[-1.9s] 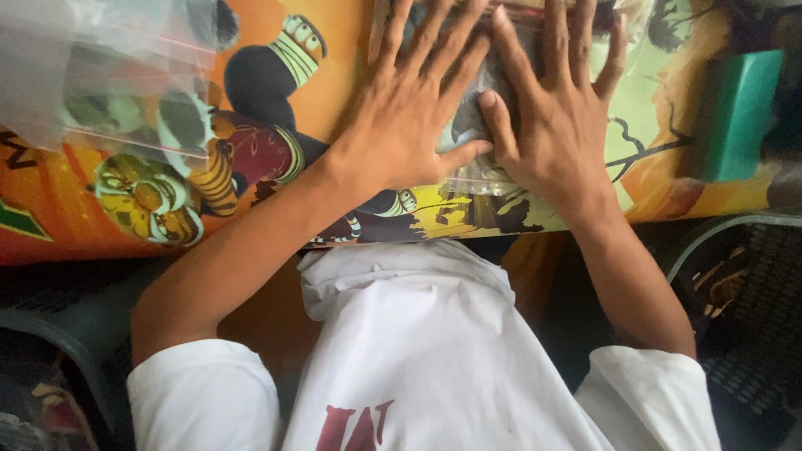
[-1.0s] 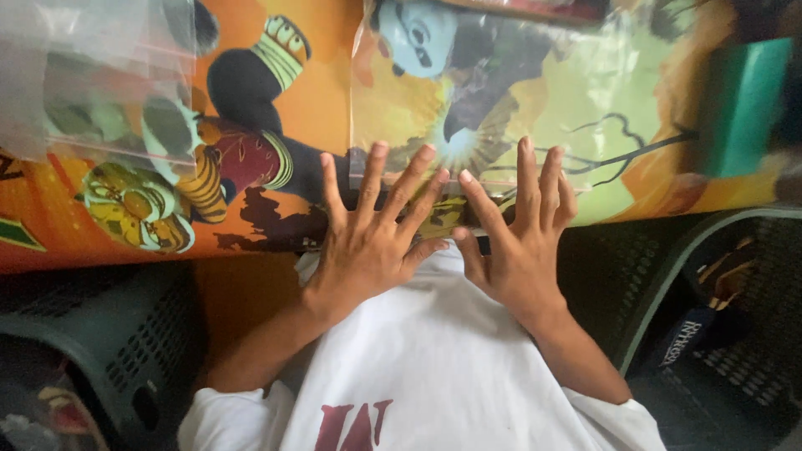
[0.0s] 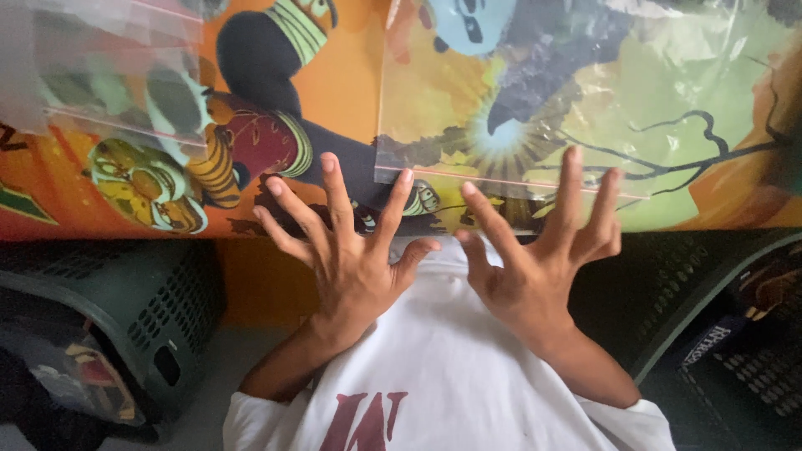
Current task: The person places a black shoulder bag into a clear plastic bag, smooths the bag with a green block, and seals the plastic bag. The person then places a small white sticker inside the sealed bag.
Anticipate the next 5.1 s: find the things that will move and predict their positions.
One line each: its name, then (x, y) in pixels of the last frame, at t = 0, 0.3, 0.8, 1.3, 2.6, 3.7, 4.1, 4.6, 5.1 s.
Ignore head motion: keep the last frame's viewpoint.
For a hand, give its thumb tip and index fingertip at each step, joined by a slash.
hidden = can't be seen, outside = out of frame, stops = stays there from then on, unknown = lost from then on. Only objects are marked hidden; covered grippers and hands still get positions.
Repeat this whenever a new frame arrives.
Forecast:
clear zip plastic bag with black shoulder bag inside: (533, 69) (538, 60) (540, 52) (543, 61) (546, 60) (540, 69) (548, 67) (555, 70) (563, 70)
left hand: (437, 248)/(411, 173) (428, 246)/(399, 173) (429, 245)/(403, 168) (451, 249)/(432, 175) (449, 250)/(437, 177) (427, 248)/(394, 162) (429, 252)/(406, 162) stops
right hand: (462, 230)/(467, 181) (428, 225)/(428, 168) (445, 230)/(444, 171) (463, 223)/(463, 165) (543, 215)/(553, 185) (545, 217)/(552, 190) (544, 222)/(554, 187) (542, 230)/(555, 186) (475, 235)/(529, 137)

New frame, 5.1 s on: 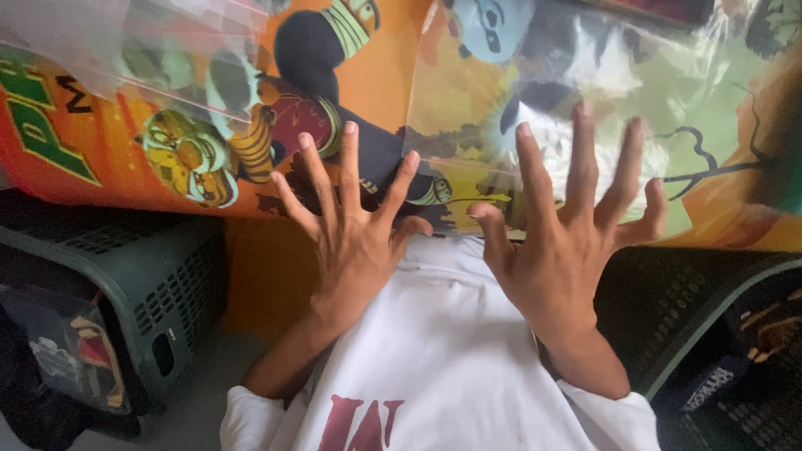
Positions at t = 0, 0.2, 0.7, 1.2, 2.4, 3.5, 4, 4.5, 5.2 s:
clear zip plastic bag with black shoulder bag inside: (561, 78) (562, 79) (554, 58) (572, 68) (558, 83) (545, 79) (541, 79) (541, 80) (552, 77)
left hand: (432, 226)/(418, 155) (432, 225)/(414, 158) (426, 231)/(413, 155) (426, 227)/(413, 154) (527, 263)/(536, 184) (543, 268)/(550, 182) (546, 264)/(550, 181) (545, 265)/(546, 182) (528, 266)/(525, 182)
right hand: (479, 209)/(530, 127) (457, 137)/(510, 27) (412, 121)/(422, 10) (433, 106)/(447, 4) (545, 235)/(585, 198) (550, 242)/(584, 205) (564, 233)/(616, 206) (578, 217)/(608, 199) (563, 223)/(596, 195)

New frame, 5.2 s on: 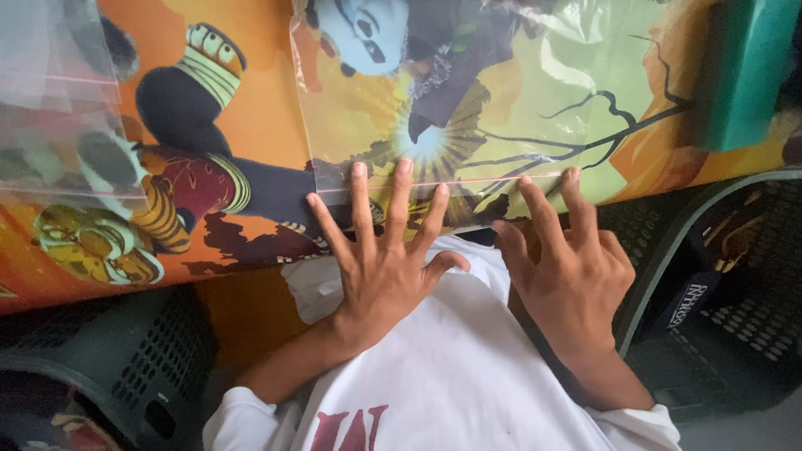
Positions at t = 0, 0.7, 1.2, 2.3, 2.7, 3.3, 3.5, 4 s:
left hand: (472, 270)/(449, 185) (466, 264)/(450, 187) (464, 259)/(449, 185) stops
right hand: (499, 215)/(524, 180) (496, 232)/(528, 185) (492, 226)/(542, 181) (545, 202)/(576, 178) (534, 216)/(576, 180) (515, 220)/(553, 182) stops

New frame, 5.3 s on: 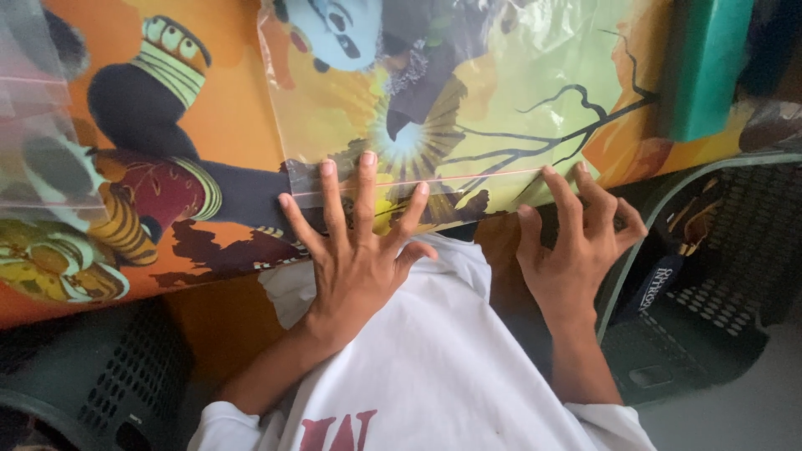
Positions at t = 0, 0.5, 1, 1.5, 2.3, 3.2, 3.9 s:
left hand: (440, 257)/(427, 186) (436, 258)/(421, 191) (385, 265)/(364, 190) (389, 263)/(354, 186) (382, 265)/(356, 192) (359, 260)/(320, 197) (364, 261)/(318, 193)
right hand: (528, 198)/(545, 173) (483, 219)/(501, 180) (463, 225)/(496, 177) (449, 234)/(487, 179) (388, 257)/(393, 194) (413, 236)/(421, 183) (407, 250)/(445, 182)

